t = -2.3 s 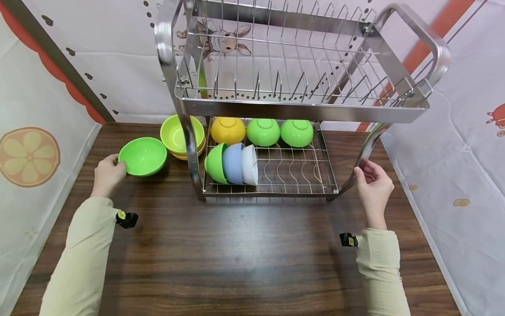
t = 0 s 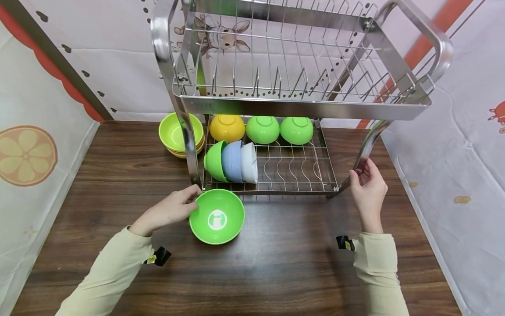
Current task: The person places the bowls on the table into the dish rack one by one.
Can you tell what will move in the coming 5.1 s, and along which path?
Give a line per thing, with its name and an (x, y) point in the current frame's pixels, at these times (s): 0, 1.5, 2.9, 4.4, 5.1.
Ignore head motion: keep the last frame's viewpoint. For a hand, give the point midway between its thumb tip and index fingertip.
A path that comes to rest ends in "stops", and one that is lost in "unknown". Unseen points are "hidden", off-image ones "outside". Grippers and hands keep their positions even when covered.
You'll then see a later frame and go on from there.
green plastic bowl: (217, 216) (243, 209) (264, 193) (275, 163) (268, 164)
left hand: (195, 202) (220, 201) (182, 156) (186, 159) (186, 159)
right hand: (356, 164) (245, 234) (263, 220) (284, 167) (275, 165)

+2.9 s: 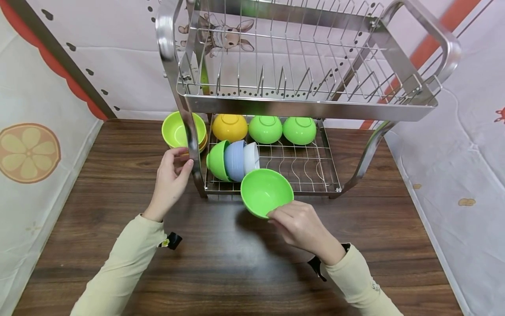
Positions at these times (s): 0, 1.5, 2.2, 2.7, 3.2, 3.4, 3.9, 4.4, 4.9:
green plastic bowl: (267, 193) (278, 163) (271, 164) (267, 163) stops
right hand: (266, 220) (287, 167) (278, 165) (269, 165) (265, 168) (263, 170) (262, 171) (263, 171) (295, 165)

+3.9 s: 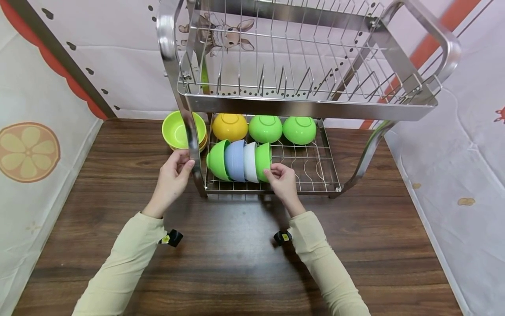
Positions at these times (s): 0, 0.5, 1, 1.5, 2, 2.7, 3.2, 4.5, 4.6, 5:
left hand: (189, 157) (189, 157) (189, 157) (189, 157) (189, 158) (189, 158) (186, 148) (159, 125) (159, 125) (157, 128)
right hand: (262, 171) (263, 170) (295, 165) (360, 158) (367, 159) (362, 161) stops

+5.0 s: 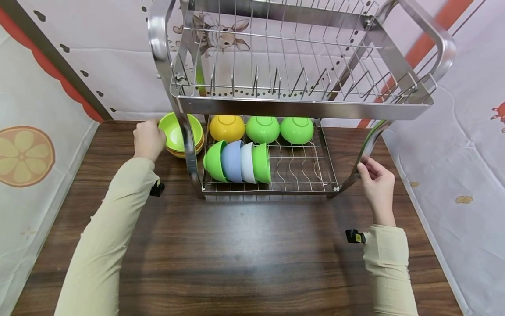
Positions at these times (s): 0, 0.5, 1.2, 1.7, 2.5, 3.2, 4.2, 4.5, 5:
lime-yellow plastic bowl: (180, 132) (179, 131) (180, 130) (170, 129) (152, 164) (166, 204) (216, 221) (227, 219) (236, 214)
left hand: (152, 129) (154, 125) (154, 121) (144, 116) (133, 142) (152, 180) (198, 200) (208, 198) (215, 196)
right hand: (359, 160) (359, 160) (359, 160) (359, 160) (359, 160) (359, 160) (353, 165) (349, 169) (276, 207)

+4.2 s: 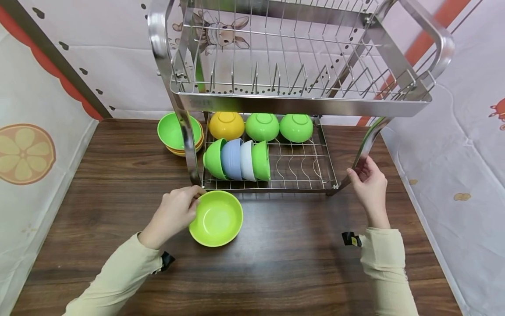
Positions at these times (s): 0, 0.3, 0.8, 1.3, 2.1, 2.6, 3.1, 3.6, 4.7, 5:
lime-yellow plastic bowl: (215, 219) (226, 216) (235, 211) (242, 210) (244, 209) (250, 206) (265, 195) (282, 180) (286, 160) (282, 160)
left hand: (198, 197) (207, 196) (215, 193) (221, 193) (224, 190) (222, 182) (181, 152) (183, 158) stops
right hand: (352, 163) (348, 166) (275, 204) (249, 233) (249, 232) (254, 230) (270, 219) (295, 197) (295, 166) (290, 165)

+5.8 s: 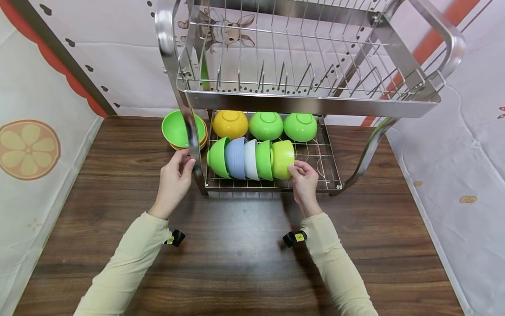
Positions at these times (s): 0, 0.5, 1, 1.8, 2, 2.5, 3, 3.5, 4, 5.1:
left hand: (189, 156) (190, 156) (190, 156) (189, 156) (189, 157) (190, 156) (190, 156) (189, 156) (189, 156) (159, 126)
right hand: (287, 164) (284, 167) (285, 168) (304, 165) (327, 161) (370, 159) (361, 161) stops

